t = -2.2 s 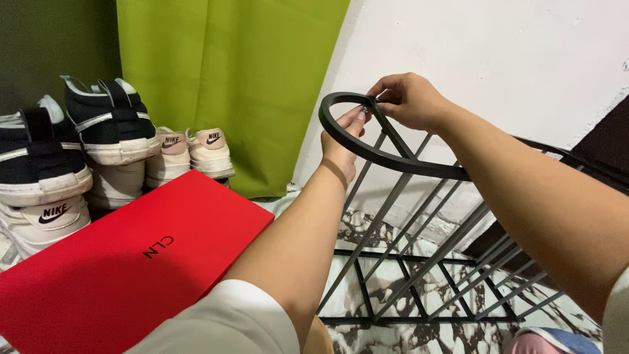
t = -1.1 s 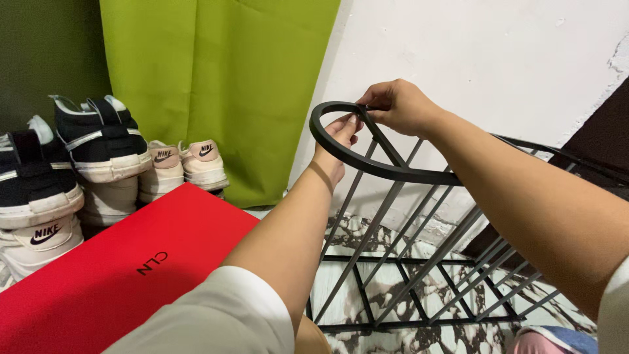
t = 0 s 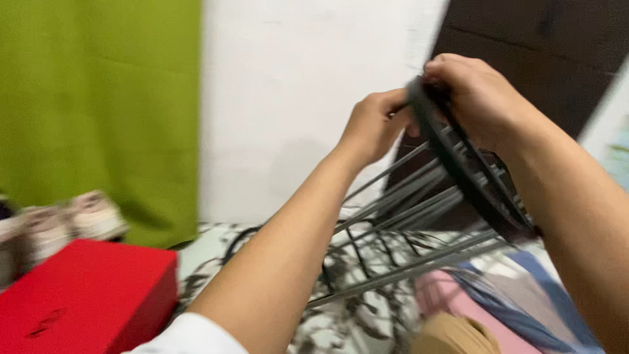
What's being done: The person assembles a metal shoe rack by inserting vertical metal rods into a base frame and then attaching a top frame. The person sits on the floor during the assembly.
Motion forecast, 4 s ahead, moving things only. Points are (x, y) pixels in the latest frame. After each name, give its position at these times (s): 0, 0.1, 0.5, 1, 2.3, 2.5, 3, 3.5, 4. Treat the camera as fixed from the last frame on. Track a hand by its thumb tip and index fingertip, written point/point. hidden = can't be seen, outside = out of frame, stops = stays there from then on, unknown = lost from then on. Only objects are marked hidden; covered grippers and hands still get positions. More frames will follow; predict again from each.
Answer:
black and gray metal shoe rack: (413, 202) (433, 230) (470, 294) (473, 315) (479, 318) (479, 318) (479, 316) (469, 310) (471, 311)
left hand: (410, 112)/(418, 108) (470, 133)/(483, 123) outside outside outside outside outside outside (607, 279)/(573, 265)
right hand: (435, 67)/(422, 86) (504, 83)/(486, 105) outside outside outside outside outside outside outside

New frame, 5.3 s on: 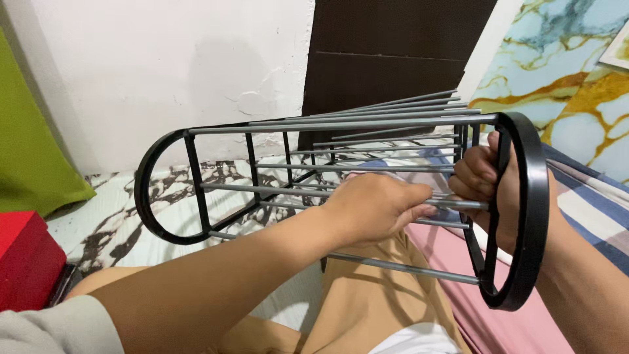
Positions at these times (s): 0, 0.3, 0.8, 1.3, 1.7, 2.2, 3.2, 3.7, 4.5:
black and gray metal shoe rack: (349, 182) (329, 165) (308, 109) (251, 127) (234, 119) (231, 119) (237, 118) (221, 112) (222, 116)
left hand: (430, 211)/(414, 204) (405, 176)/(402, 173) (247, 68)/(253, 81) (134, 61)/(142, 78) (131, 81)/(160, 85) (119, 77)/(147, 96) (86, 69)/(113, 86) outside/(14, 81) (85, 54)/(83, 67)
right hand: (491, 133)/(501, 182) (479, 151)/(456, 165) (339, 92)/(339, 116) (161, 54)/(179, 64) (135, 70)/(152, 77) (219, 64)/(218, 53) (270, 71)/(275, 58) (215, 30)/(216, 18) (282, 38)/(293, 38)

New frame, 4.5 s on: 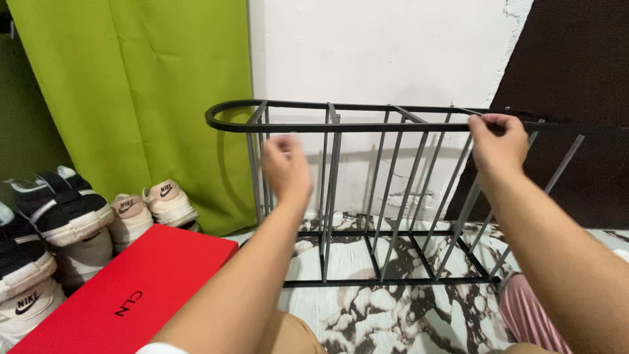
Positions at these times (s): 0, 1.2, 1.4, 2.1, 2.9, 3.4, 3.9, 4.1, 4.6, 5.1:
black and gray metal shoe rack: (383, 192) (414, 218) (414, 234) (413, 229) (406, 232) (408, 229) (404, 229) (407, 229) stops
left hand: (292, 136)/(287, 143) (432, 156)/(443, 186) (458, 154)/(460, 185) (371, 136)/(373, 122) (374, 133)/(375, 121) (373, 133)/(377, 124) (372, 134)/(375, 129) (375, 132)/(377, 129) (376, 126)/(376, 132) (392, 149)/(399, 142)
right hand: (471, 122)/(484, 122) (423, 181)/(410, 184) (439, 190)/(428, 180) (380, 123)/(379, 131) (387, 119)/(386, 127) (383, 115)/(384, 126) (380, 118)/(381, 126) (379, 120)/(379, 126) (379, 125)/(380, 134) (416, 143)/(415, 147)

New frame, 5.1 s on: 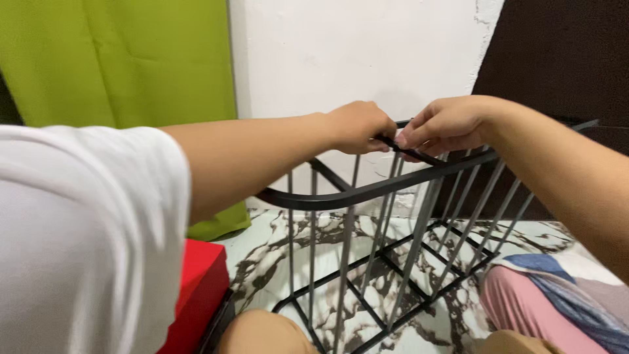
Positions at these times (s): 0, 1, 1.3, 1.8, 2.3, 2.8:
black and gray metal shoe rack: (398, 226) (401, 229) (403, 229) (403, 226) (405, 239) (404, 235)
left hand: (379, 148)/(385, 141) (384, 134)/(382, 131) (393, 138)/(386, 131) (393, 143)/(390, 130) (407, 159)/(397, 134) (396, 163)/(401, 131)
right hand: (401, 142)/(401, 146) (410, 138)/(405, 139) (413, 137)/(409, 135) (414, 136)/(409, 136) (419, 143)/(415, 142) (419, 137)/(414, 141)

